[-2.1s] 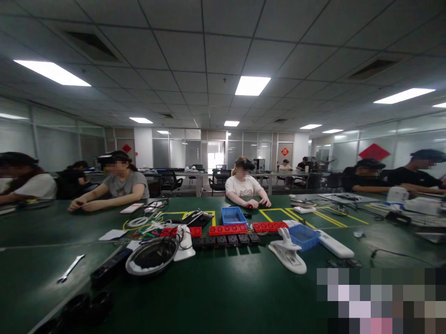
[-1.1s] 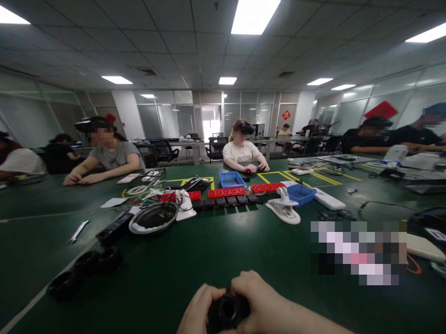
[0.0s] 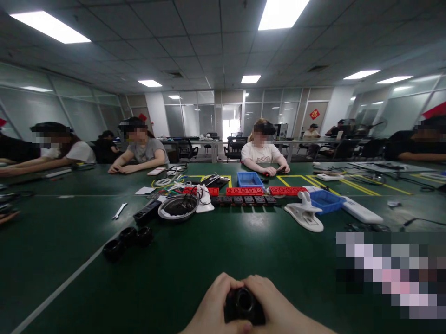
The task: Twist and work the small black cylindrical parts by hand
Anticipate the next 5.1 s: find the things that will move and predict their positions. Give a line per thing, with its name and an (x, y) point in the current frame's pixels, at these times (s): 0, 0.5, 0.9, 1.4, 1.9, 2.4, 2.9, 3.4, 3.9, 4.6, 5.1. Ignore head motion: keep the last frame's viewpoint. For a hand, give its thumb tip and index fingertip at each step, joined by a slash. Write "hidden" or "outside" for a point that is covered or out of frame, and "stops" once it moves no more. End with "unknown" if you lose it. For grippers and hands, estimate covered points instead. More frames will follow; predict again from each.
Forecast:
small black cylindrical part: (244, 304) (245, 303) (242, 300) (243, 302) (242, 303) (244, 316) (243, 309) (239, 304) (241, 306) (241, 308) (239, 303)
left hand: (247, 329)/(245, 293) (256, 326)/(252, 292) (248, 325)/(244, 290) (247, 330)/(245, 294) (247, 324)/(242, 294) outside/(244, 306) outside/(245, 297) (244, 330)/(239, 295) (242, 331)/(241, 294) outside/(246, 295) (246, 330)/(239, 297)
right hand: outside/(241, 300) (253, 328)/(247, 305) (241, 325)/(245, 296) (255, 333)/(240, 304) (244, 318)/(247, 297) outside/(247, 314) outside/(239, 297) (242, 324)/(251, 310) (249, 332)/(241, 301) outside/(239, 297) (243, 320)/(248, 304)

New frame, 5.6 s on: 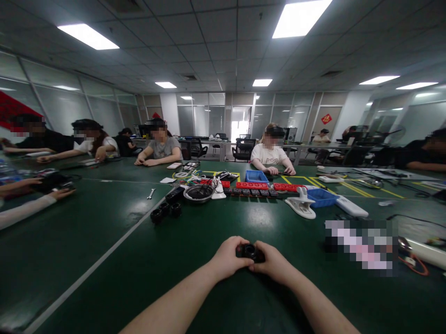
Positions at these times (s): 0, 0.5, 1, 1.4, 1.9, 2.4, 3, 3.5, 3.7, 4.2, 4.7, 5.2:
left hand: (252, 264)/(250, 246) (252, 261)/(247, 233) (251, 257)/(246, 242) (249, 257)/(250, 240) (252, 265)/(251, 247) (250, 260)/(250, 245) (249, 253)/(244, 242) (249, 260)/(250, 244) (250, 262)/(250, 246) (250, 258)/(246, 241) (250, 260)/(252, 242) (249, 256)/(246, 241)
right hand: (252, 266)/(253, 256) (252, 267)/(248, 242) (249, 259)/(255, 254) (252, 263)/(251, 241) (250, 268)/(255, 256) (250, 267)/(247, 241) (249, 254)/(254, 251) (255, 265)/(247, 245) (255, 266)/(249, 255) (248, 260)/(255, 254) (256, 263)/(249, 250) (247, 257)/(255, 251)

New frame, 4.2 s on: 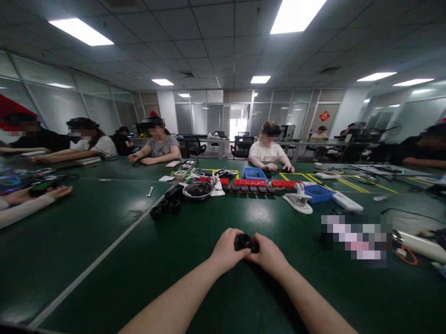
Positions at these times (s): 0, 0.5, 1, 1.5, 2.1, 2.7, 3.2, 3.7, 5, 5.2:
right hand: (246, 254)/(253, 248) (254, 257)/(247, 244) (245, 252)/(253, 246) (252, 260)/(250, 249) (245, 255)/(248, 239) (246, 255)/(252, 247) (251, 260)/(246, 239) (245, 251)/(251, 243) (249, 257)/(245, 241) (252, 256)/(249, 247)

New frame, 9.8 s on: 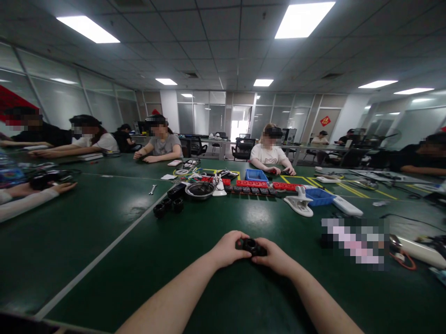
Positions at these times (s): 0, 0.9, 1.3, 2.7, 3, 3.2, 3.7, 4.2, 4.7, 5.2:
right hand: (253, 260)/(250, 248) (255, 260)/(248, 247) (250, 259)/(253, 251) (254, 261)/(249, 247) (248, 258)/(254, 250) (245, 253)/(254, 249) (254, 263)/(250, 251) (247, 260)/(249, 247) stops

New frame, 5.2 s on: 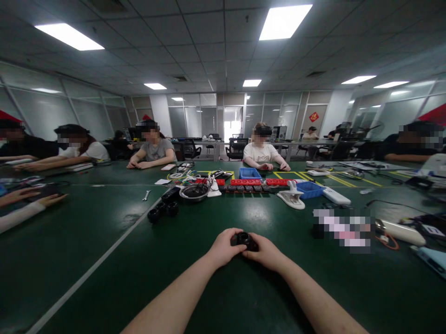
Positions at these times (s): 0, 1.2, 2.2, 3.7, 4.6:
right hand: (244, 254)/(243, 241) (245, 253)/(250, 246) (247, 253)/(249, 248) (241, 248)/(246, 240) (242, 253)/(246, 239)

